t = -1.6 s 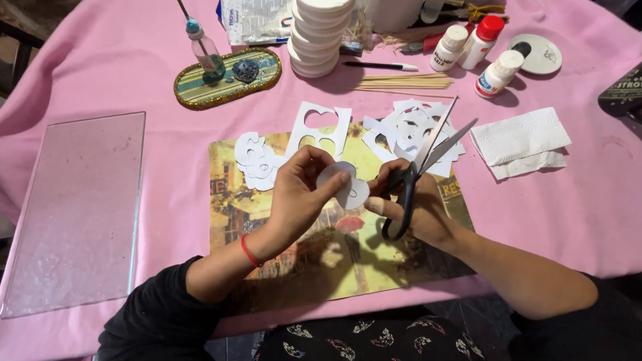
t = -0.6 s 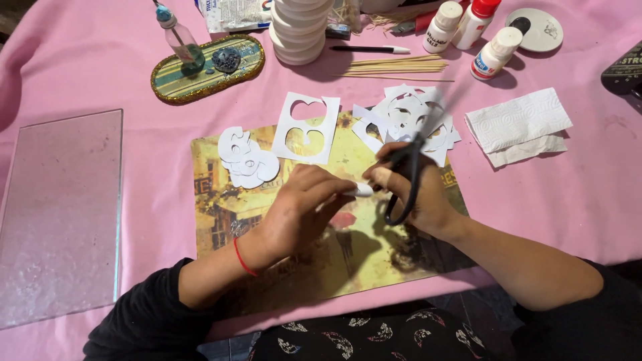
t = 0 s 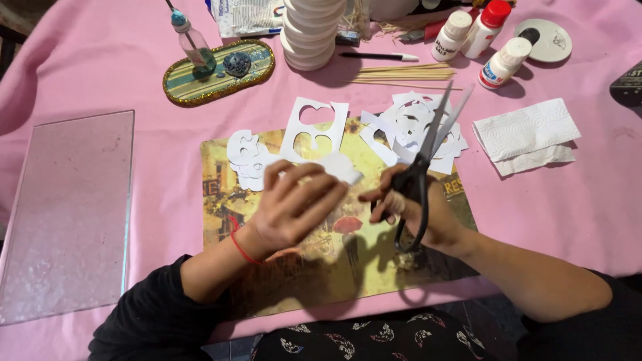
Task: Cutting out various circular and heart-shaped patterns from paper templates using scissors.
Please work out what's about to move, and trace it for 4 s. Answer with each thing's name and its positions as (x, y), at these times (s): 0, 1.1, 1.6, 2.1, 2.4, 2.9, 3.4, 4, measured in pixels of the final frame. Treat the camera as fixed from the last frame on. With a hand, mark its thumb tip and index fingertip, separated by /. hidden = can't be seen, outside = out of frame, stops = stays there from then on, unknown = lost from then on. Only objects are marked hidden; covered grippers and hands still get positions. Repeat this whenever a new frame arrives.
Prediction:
black-handled scissors: (420, 163) (409, 170) (426, 163) (406, 170) (359, 208) (359, 206) stops
paper number eight cutout: (337, 168) (322, 149) (357, 183) (326, 150) (295, 129) (297, 134) stops
left hand: (344, 189)/(346, 190) (333, 165)/(323, 160) (364, 200)/(355, 187) (342, 169)/(332, 161) (310, 144)/(301, 138) (313, 148)/(306, 141) stops
right hand: (384, 196)/(380, 188) (364, 203)/(374, 187) (372, 188)/(388, 183) (371, 201)/(375, 187) (349, 241)/(353, 224) (356, 241)/(356, 225) (353, 235)/(361, 222) (353, 232)/(364, 222)

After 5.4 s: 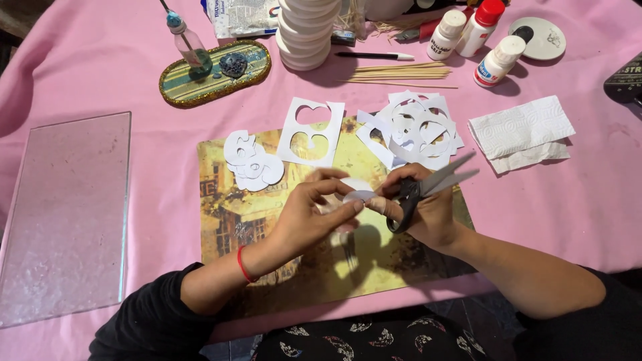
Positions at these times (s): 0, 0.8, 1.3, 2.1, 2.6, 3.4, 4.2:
black-handled scissors: (418, 191) (369, 207) (372, 206) (366, 209) stops
paper number eight cutout: (356, 192) (319, 160) (323, 157) (324, 150) (324, 147) (323, 140) (321, 147)
left hand: (365, 210)/(362, 200) (302, 154)/(287, 148) (298, 152)/(292, 152) (299, 153)/(296, 159) (299, 153)/(293, 156) (303, 153)/(302, 142) (298, 147)/(294, 147)
right hand: (372, 201)/(388, 183) (407, 217)/(370, 258) (412, 202)/(375, 262) (393, 233)/(364, 255) (407, 217)/(374, 263) (398, 226)/(369, 259) (399, 221)/(373, 262)

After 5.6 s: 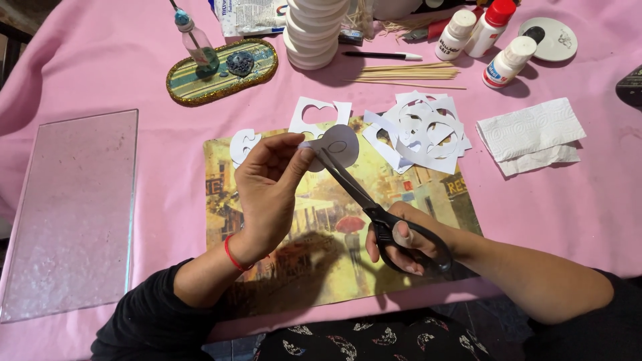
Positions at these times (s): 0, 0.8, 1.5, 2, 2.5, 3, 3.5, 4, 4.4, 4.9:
black-handled scissors: (373, 210) (374, 213) (366, 213) (366, 213) (373, 209) (380, 208) (384, 211) (385, 209) (393, 203) (391, 206)
paper number eight cutout: (330, 148) (333, 148) (335, 145) (335, 146) (337, 150) (335, 162) (328, 189) (326, 192) (329, 185) (329, 186)
left hand: (311, 149)/(303, 135) (308, 150)/(301, 142) (311, 155)/(305, 159) (310, 157)/(304, 163) (309, 155)/(302, 156) (320, 162)/(314, 151) (309, 180)/(317, 177) (314, 177)/(322, 177) (321, 166)/(329, 169) (324, 165)/(332, 167)
right hand: (400, 224)/(375, 262) (396, 238)/(373, 257) (370, 247)/(365, 245) (372, 249)/(372, 245) (381, 246)/(376, 244) (405, 242)/(392, 245) (401, 239)/(399, 237) (398, 237)/(409, 232) (407, 235)/(414, 233) (404, 235)/(415, 236)

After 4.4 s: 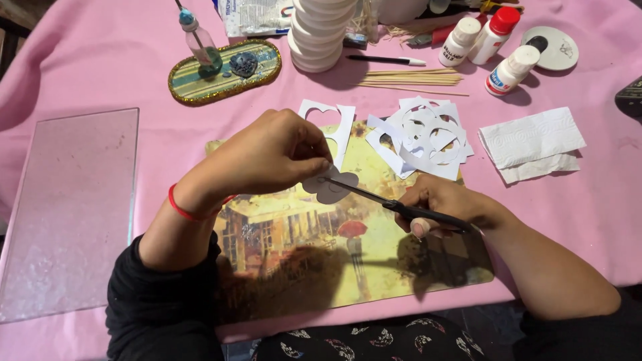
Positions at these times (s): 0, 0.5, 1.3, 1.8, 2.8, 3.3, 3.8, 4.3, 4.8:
paper number eight cutout: (330, 185) (330, 186) (328, 193) (342, 170) (341, 152) (346, 155) (343, 163) (333, 180) (325, 192)
left hand: (323, 165)/(330, 169) (326, 165)/(333, 167) (328, 172)/(333, 176) (350, 162)/(347, 145) (334, 134)/(338, 122) (336, 142)/(342, 132) (339, 153)/(347, 145) (333, 163)/(344, 158) (330, 177)/(341, 176)
right hand: (406, 236)/(413, 234) (403, 236)/(413, 237) (399, 237)/(413, 237) (395, 226)/(411, 225) (422, 234)/(406, 237) (420, 235)/(406, 238) (414, 237)/(406, 233) (418, 243)/(413, 239) (416, 248)/(411, 242)

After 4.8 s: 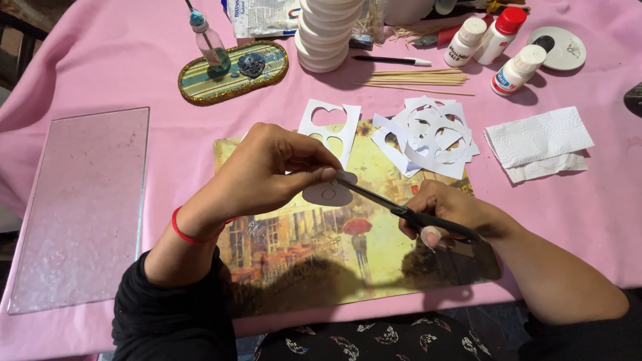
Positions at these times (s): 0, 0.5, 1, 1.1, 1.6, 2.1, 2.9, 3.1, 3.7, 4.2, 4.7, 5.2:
black-handled scissors: (401, 211) (399, 212) (396, 217) (395, 218) (401, 204) (405, 198) (402, 202) (404, 202) (402, 211) (402, 207) (409, 188) (409, 190)
paper number eight cutout: (329, 189) (322, 197) (319, 207) (318, 210) (321, 185) (324, 151) (324, 161) (324, 161) (322, 178) (324, 172) (349, 126) (352, 131)
left hand: (334, 174)/(345, 172) (333, 179)/(341, 180) (326, 190)/(345, 191) (322, 192)/(343, 195) (343, 194)/(358, 144) (336, 167)/(340, 144) (335, 177)/(343, 157) (334, 179)/(344, 157) (330, 192)/(342, 179) (335, 196)/(349, 177) (356, 135)/(364, 125) (354, 138)/(365, 134)
right hand: (420, 245)/(415, 239) (412, 246)/(416, 235) (411, 250)/(418, 239) (412, 250)/(418, 237) (410, 238)/(418, 227) (412, 230)/(416, 222) (420, 240)/(417, 232) (423, 238)/(419, 233) (417, 244)/(419, 234) (414, 242)/(421, 232) (413, 230)/(412, 219) (412, 228)/(411, 214)

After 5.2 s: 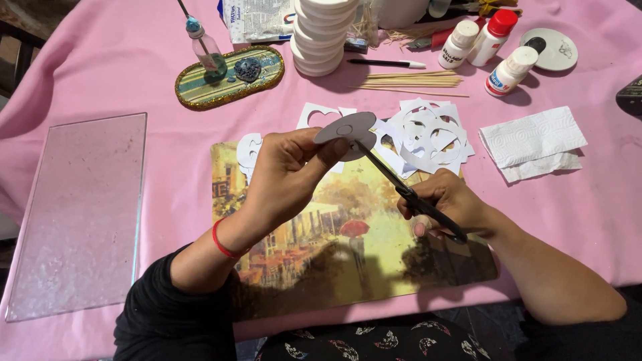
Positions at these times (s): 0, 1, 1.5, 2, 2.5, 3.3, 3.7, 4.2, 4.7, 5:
black-handled scissors: (404, 192) (399, 202) (401, 199) (399, 204) (396, 209) (403, 200) (400, 207) (398, 211) (412, 212) (455, 178)
paper number eight cutout: (346, 134) (340, 162) (344, 150) (344, 164) (340, 175) (351, 157) (344, 176) (341, 189) (341, 189) (382, 179)
left hand: (348, 141)/(359, 137) (333, 164)/(337, 177) (337, 153)/(341, 146) (329, 162)/(339, 160) (331, 169)/(339, 171) (340, 175)/(344, 159) (331, 188)/(339, 179) (326, 197)/(333, 191) (322, 193)/(333, 179) (371, 189)/(373, 168)
right hand: (408, 229)/(407, 215) (408, 232)/(413, 220) (407, 233)/(408, 223) (408, 239)/(411, 228) (408, 240)/(412, 228) (412, 235)/(412, 223) (415, 243)/(417, 231) (413, 243)/(420, 232) (429, 251)/(420, 235) (390, 203)/(406, 177)

